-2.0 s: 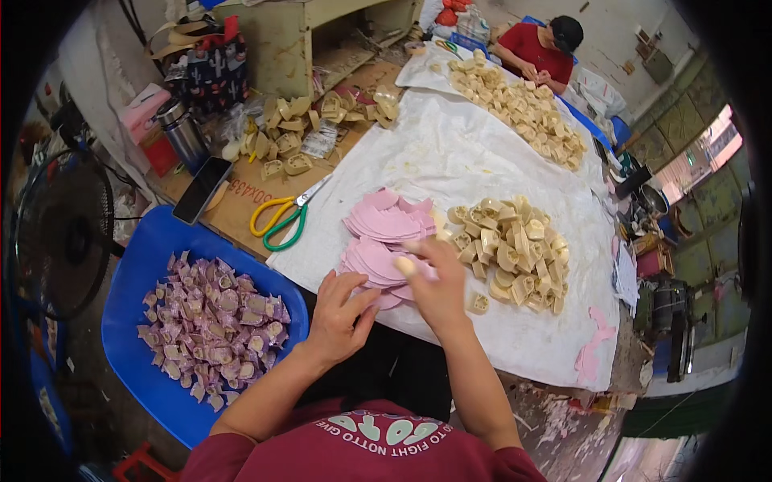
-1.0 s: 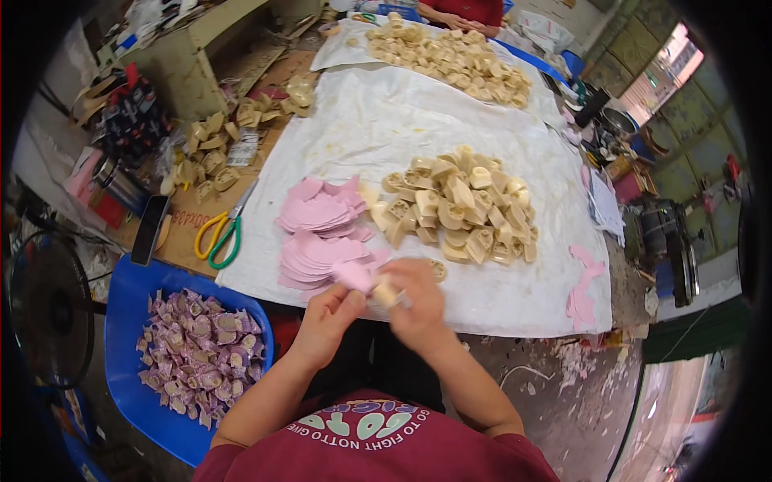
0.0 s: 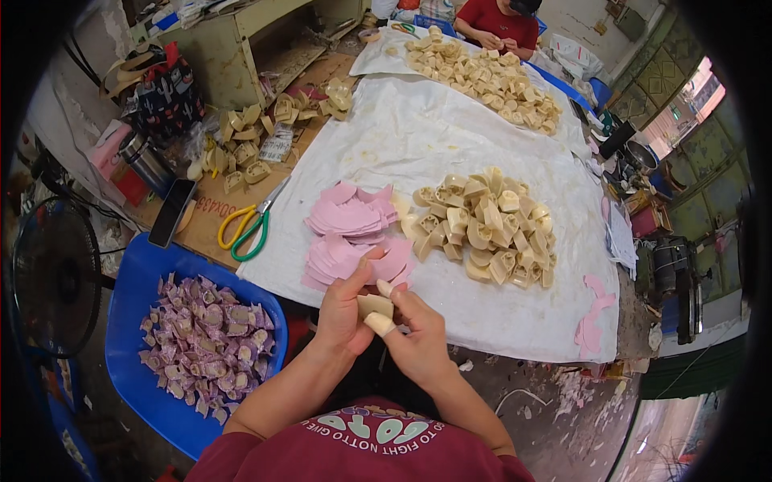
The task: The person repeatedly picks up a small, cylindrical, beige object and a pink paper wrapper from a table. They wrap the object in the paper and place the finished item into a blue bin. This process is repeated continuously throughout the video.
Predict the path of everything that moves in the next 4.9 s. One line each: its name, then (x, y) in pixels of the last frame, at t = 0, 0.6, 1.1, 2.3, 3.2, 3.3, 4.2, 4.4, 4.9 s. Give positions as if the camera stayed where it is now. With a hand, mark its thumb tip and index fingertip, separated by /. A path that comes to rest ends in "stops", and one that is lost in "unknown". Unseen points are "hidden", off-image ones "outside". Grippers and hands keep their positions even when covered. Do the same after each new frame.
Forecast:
beige plastic heel piece: (374, 308) (397, 313) (399, 310) (404, 306) (410, 299) (412, 296) (410, 311) (409, 298) (415, 294)
pink paper wrapper: (375, 270) (377, 280) (370, 283) (396, 291) (391, 290) (395, 290) (402, 299) (401, 292) (414, 288)
left hand: (365, 263)/(378, 251) (361, 271)/(394, 261) (362, 276)/(400, 267) (398, 304)/(415, 263) (399, 293)/(401, 292) (399, 288)/(399, 287) (393, 319)/(402, 314) (399, 309)/(408, 300) (399, 297)/(405, 288)
right hand: (370, 322)/(380, 288) (405, 319)/(415, 300) (408, 316)/(418, 298) (423, 316)/(420, 301) (405, 308)/(413, 297) (406, 308)/(415, 296) (434, 311)/(423, 293) (420, 310)/(420, 285) (414, 305)/(419, 285)

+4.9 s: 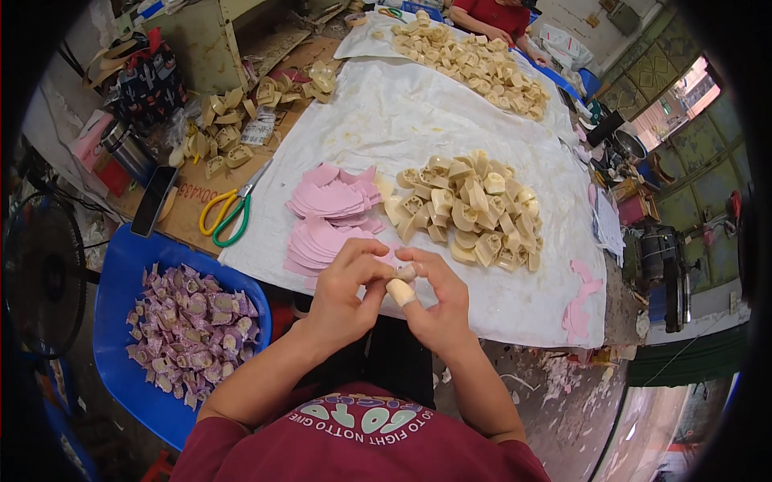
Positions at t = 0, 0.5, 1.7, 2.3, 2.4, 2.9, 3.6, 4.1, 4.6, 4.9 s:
beige plastic heel piece: (399, 276) (384, 285) (371, 277) (387, 286) (389, 284) (399, 290) (395, 297) (396, 281) (392, 272) (391, 270)
pink paper wrapper: (398, 270) (382, 283) (371, 277) (387, 283) (392, 282) (399, 290) (395, 297) (396, 281) (392, 272) (391, 268)
left hand: (383, 279)/(389, 270) (387, 283)/(381, 275) (364, 256)/(375, 231) (371, 270)/(381, 231) (381, 274)/(382, 230) (399, 314)/(378, 222) (375, 308)/(397, 271) (396, 296)/(383, 266) (403, 284)/(378, 257) (396, 284)/(377, 258)
right hand: (398, 287)/(403, 266) (403, 287)/(402, 280) (375, 285)/(368, 251) (385, 306)/(384, 257) (386, 305)/(385, 257) (413, 289)/(396, 249) (414, 289)/(401, 274) (418, 269)/(401, 257) (412, 264)/(401, 245) (401, 275)/(398, 248)

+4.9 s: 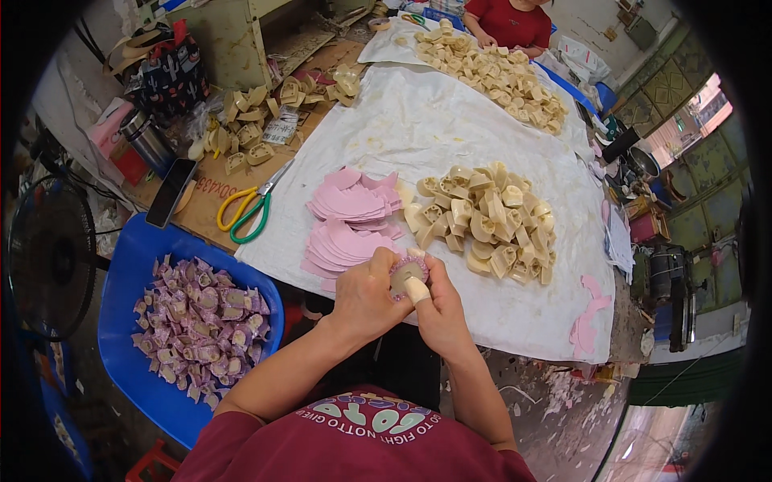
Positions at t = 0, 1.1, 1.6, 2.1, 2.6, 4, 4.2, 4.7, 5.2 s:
beige plastic heel piece: (408, 276) (198, 283) hidden hidden hidden hidden hidden hidden hidden
pink paper wrapper: (408, 274) (198, 283) hidden hidden hidden hidden hidden hidden hidden
beige plastic heel piece: hidden hidden hidden hidden hidden (464, 233) (448, 239) (413, 278) (454, 278)
pink paper wrapper: hidden (357, 243) (355, 236) (386, 224) (368, 243) (462, 201) (449, 190) (417, 219) (394, 272)
beige plastic heel piece: hidden hidden hidden hidden hidden (462, 276) (470, 275) (476, 264) (476, 264)
left hand: (412, 290)/(395, 263) (204, 268)/(207, 265) (349, 274)/(346, 253) (359, 276)/(357, 254) (361, 233)/(376, 227) (460, 195)/(471, 195) (439, 182)/(455, 179) (401, 212)/(425, 220) (388, 265)/(408, 256)
right hand: (417, 281)/(415, 255) (373, 271)/(379, 246) (366, 241)/(370, 220) (404, 224)/(406, 210) (479, 216)/(500, 189) (456, 292)/(475, 261) (473, 272)/(500, 246) (412, 295)/(432, 261) (452, 287)/(458, 262)

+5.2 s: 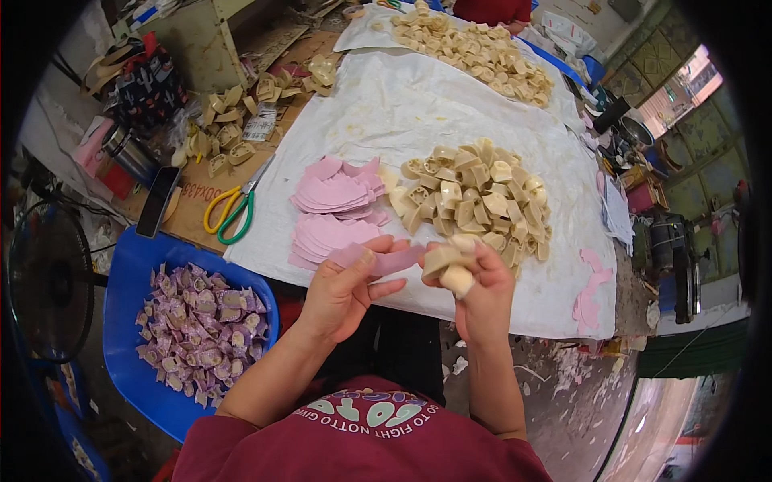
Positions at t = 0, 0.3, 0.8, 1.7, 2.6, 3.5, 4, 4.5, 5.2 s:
beige plastic heel piece: (442, 261) (396, 297) (400, 295) (409, 280) (417, 277) (388, 285) (410, 292) (403, 276) (404, 283)
pink paper wrapper: (379, 259) (369, 265) (367, 264) (396, 269) (401, 274) (408, 268) (398, 282) (398, 268) (397, 283)
left hand: (372, 253)/(393, 241) (371, 265)/(398, 245) (377, 263)/(405, 245) (388, 281)/(399, 274) (394, 267)/(409, 255) (383, 300)/(379, 290) (391, 299)/(397, 294) (395, 285)/(396, 278) (405, 279)/(398, 271)
right hand: (440, 271)/(445, 244) (403, 307)/(416, 285) (409, 302)/(420, 283) (422, 294)/(424, 279) (416, 284)/(420, 270) (426, 293)/(454, 232) (436, 294)/(424, 271) (412, 289)/(420, 269) (419, 279)/(415, 267)

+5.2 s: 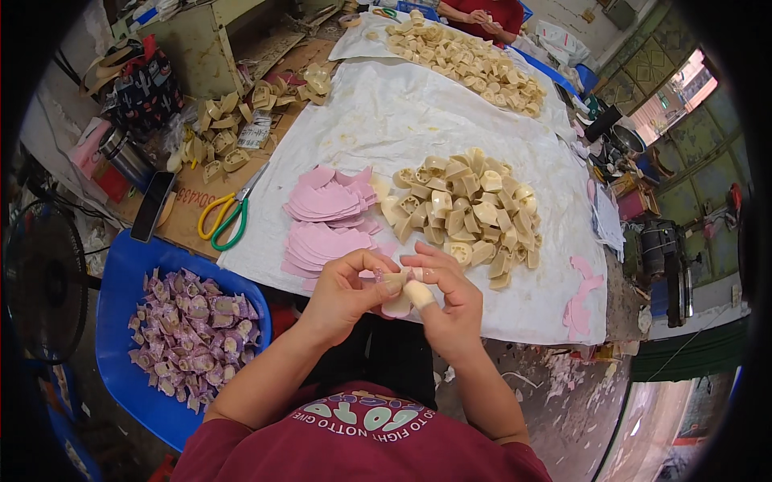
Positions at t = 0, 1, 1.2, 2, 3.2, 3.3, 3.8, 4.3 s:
beige plastic heel piece: (396, 290) (385, 283) (380, 288) (384, 276) (399, 295) (399, 291) (402, 284) (393, 270)
pink paper wrapper: (388, 290) (380, 291) (381, 288) (385, 273) (399, 292) (399, 290) (402, 284) (393, 270)
left hand: (396, 286)/(389, 278) (367, 266)/(389, 237) (370, 261)/(373, 229) (376, 274)/(378, 223) (386, 307)/(397, 272) (388, 308)/(395, 270) (403, 292)/(391, 267) (402, 282)/(381, 259)
right hand: (410, 287)/(406, 274) (406, 280)/(408, 241) (394, 286)/(380, 255) (380, 296)/(383, 255) (417, 282)/(407, 274) (418, 277)/(408, 269) (425, 268)/(408, 259) (416, 269)/(404, 251)

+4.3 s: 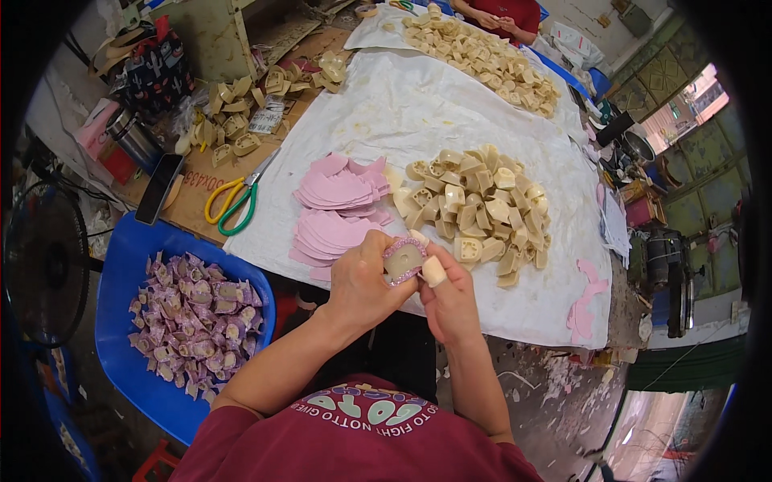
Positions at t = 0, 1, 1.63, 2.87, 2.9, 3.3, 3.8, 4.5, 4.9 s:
beige plastic heel piece: (403, 260) (387, 266) hidden hidden hidden hidden hidden hidden hidden
beige plastic heel piece: (468, 249) (468, 249) (468, 249) (462, 248) (462, 248) (445, 234) (413, 262) (402, 278) (409, 273)
pink paper wrapper: hidden (334, 229) (334, 229) (360, 249) (362, 250) (389, 211) (390, 213) (373, 245) (374, 246)
left hand: (412, 273)/(391, 249) (371, 229)/(403, 253) (199, 269)/(183, 253) (342, 237)/(359, 232) (341, 236)/(358, 230) (375, 205)/(394, 199) (372, 208)/(389, 197) (374, 239)/(407, 225) (379, 240)/(413, 225)
right hand: (426, 261)/(415, 242) (388, 283)/(391, 239) (358, 243)/(356, 218) (447, 267)/(450, 242) (464, 263)/(467, 237) (439, 247)/(450, 227) (412, 270)/(412, 241) (410, 285)/(421, 263) (412, 283)/(425, 262)

